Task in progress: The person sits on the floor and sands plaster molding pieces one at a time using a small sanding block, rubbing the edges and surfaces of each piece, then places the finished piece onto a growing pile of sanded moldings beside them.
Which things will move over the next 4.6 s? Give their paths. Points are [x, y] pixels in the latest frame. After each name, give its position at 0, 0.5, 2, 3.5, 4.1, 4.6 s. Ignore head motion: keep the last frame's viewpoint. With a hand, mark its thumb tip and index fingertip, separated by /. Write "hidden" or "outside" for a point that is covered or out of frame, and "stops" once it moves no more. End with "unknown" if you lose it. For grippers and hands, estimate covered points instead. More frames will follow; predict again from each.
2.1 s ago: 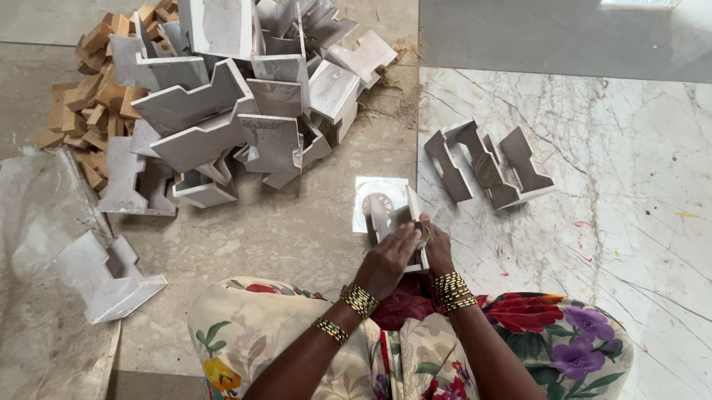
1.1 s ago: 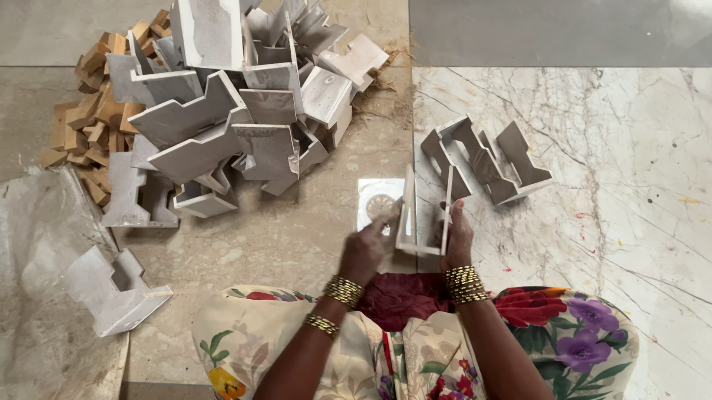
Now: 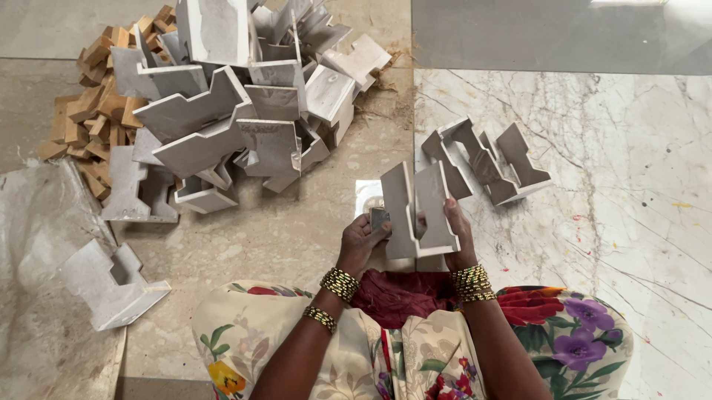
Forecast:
white U-shaped molding: [419, 211] [396, 214] [426, 214] [402, 218] [413, 219] [411, 222]
small dark sanding pad: [379, 219] [373, 224] [374, 218] [381, 212] [449, 210] [431, 212]
left hand: [386, 225]/[386, 218] [387, 227]/[381, 218] [369, 232]/[376, 216] [367, 209]/[366, 203] [400, 225]/[383, 223] [416, 237]/[397, 207]
right hand: [453, 203]/[429, 203] [428, 219]/[427, 203] [437, 212]/[433, 216] [421, 220]/[422, 203] [468, 215]/[472, 207] [434, 233]/[421, 219]

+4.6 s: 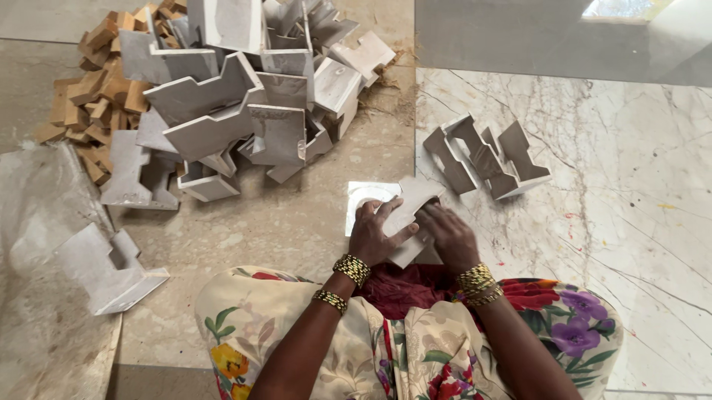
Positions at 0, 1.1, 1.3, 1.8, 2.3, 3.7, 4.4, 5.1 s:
small dark sanding pad: [429, 207] [427, 215] [426, 217] [429, 218] [433, 220] [383, 199] [390, 193] [430, 231]
left hand: [414, 231]/[396, 201] [407, 233]/[394, 202] [404, 241]/[394, 208] [402, 229]/[389, 201] [379, 210]/[377, 222] [401, 229]/[396, 214] [408, 244]/[397, 228] [415, 231]/[404, 208]
right hand: [432, 227]/[420, 213] [406, 247]/[398, 238] [401, 236]/[407, 241] [461, 248]/[454, 229] [442, 228]/[439, 211] [394, 205]/[386, 189] [398, 201]/[381, 190] [439, 233]/[432, 224]

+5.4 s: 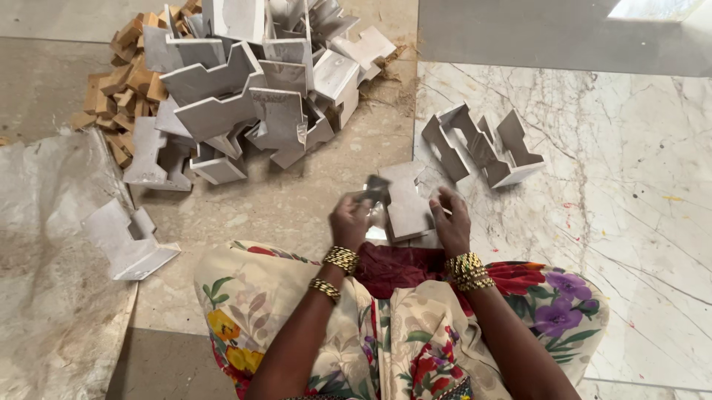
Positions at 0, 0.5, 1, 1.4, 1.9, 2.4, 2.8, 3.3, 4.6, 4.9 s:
white U-shaped molding: [406, 201] [411, 199] [414, 195] [415, 200] [421, 205] [434, 209] [422, 210] [425, 211] [439, 205] [440, 202]
small dark sanding pad: [376, 190] hidden hidden hidden [369, 199] [377, 204] [383, 208] [381, 209] [398, 213] [406, 218]
left hand: [366, 202]/[366, 196] [409, 226]/[418, 204] [389, 223]/[406, 205] [420, 254]/[428, 241] [366, 202]/[368, 192] [407, 213]/[426, 193] [381, 219]/[385, 207] [380, 210]/[384, 202] [396, 207]/[398, 193] [399, 216]/[407, 203]
right hand: [428, 199]/[436, 185] [435, 198]/[415, 198] [423, 198]/[411, 201] [435, 195]/[424, 196] [450, 196]/[439, 193] [451, 202]/[448, 194] [442, 208]/[445, 189] [427, 233]/[421, 219] [421, 224]/[425, 216] [417, 220]/[423, 211]

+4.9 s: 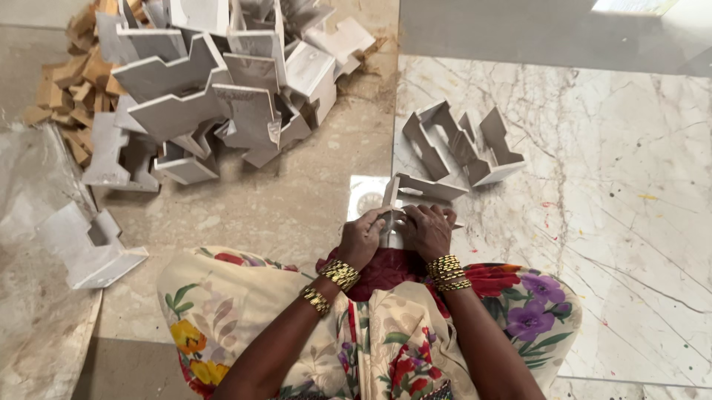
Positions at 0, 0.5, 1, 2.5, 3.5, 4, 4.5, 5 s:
white U-shaped molding: [421, 201] [425, 198] [421, 194] [402, 176] [411, 154] [399, 164] [394, 178] [398, 197]
small dark sanding pad: [386, 218] hidden hidden [445, 161] [443, 131] [409, 180] [398, 201] [394, 192]
left hand: [379, 216]/[387, 203] [388, 219]/[396, 205] [381, 203]/[388, 188] [396, 175]/[397, 159] [400, 192]/[394, 179] [401, 205]/[404, 190] [388, 214]/[392, 198] [391, 224]/[390, 211]
right hand: [398, 220]/[404, 210] [408, 208]/[408, 201] [387, 217]/[400, 203] [476, 162]/[483, 158] [442, 138]/[440, 131] [406, 195]/[403, 188] [405, 214]/[392, 195] [402, 211]/[391, 189]

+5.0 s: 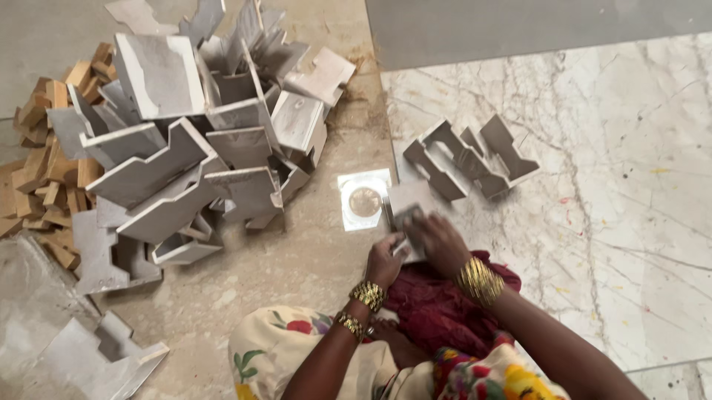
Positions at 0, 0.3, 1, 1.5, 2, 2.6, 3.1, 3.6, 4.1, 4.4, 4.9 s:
white U-shaped molding: [409, 217] [415, 225] [418, 222] [413, 218] [421, 213] [417, 220] [398, 232] [395, 224] [396, 221] [410, 232] [402, 226]
small dark sanding pad: [408, 219] [419, 204] [418, 200] [394, 228] [426, 273] [360, 213] hidden hidden hidden hidden hidden
left hand: [409, 247]/[404, 232] [412, 250]/[408, 236] [398, 237]/[396, 230] [394, 225]/[394, 219] [419, 276]/[426, 261] [352, 219]/[353, 208] [384, 252]/[390, 254] [409, 256]/[408, 260] [400, 255]/[405, 251] [382, 239]/[382, 230] [376, 218]/[377, 202]
right hand: [421, 235]/[405, 216] [422, 214]/[413, 198] [423, 204]/[420, 196] [415, 225]/[412, 213] [444, 216]/[443, 227] [433, 232]/[433, 205] [412, 240]/[425, 203] [409, 232]/[420, 194] [404, 224]/[418, 185] [420, 228]/[431, 199] [412, 227]/[420, 197]

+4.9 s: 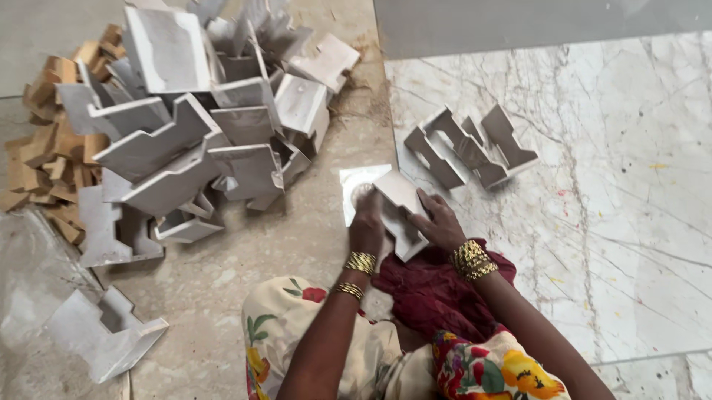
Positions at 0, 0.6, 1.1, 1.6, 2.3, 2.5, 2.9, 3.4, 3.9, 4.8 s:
white U-shaped molding: [400, 213] [389, 209] [401, 228] [424, 206] [402, 219] [411, 211] [421, 223] [412, 222] [415, 218] [406, 237]
left hand: [375, 206]/[376, 190] [395, 221]/[398, 227] [390, 249]/[398, 255] [387, 203]/[391, 201] [408, 246]/[404, 211] [406, 247]/[429, 225] [383, 218]/[394, 196] [393, 234]/[405, 214] [407, 266]/[428, 258] [396, 229]/[393, 205]
right hand: [410, 215]/[420, 185] [402, 227]/[408, 186] [415, 217]/[410, 211] [402, 240]/[414, 210] [413, 256]/[410, 250] [421, 252]/[417, 243] [426, 242]/[424, 225] [415, 235]/[418, 229] [427, 222]/[424, 217] [421, 222]/[419, 242]

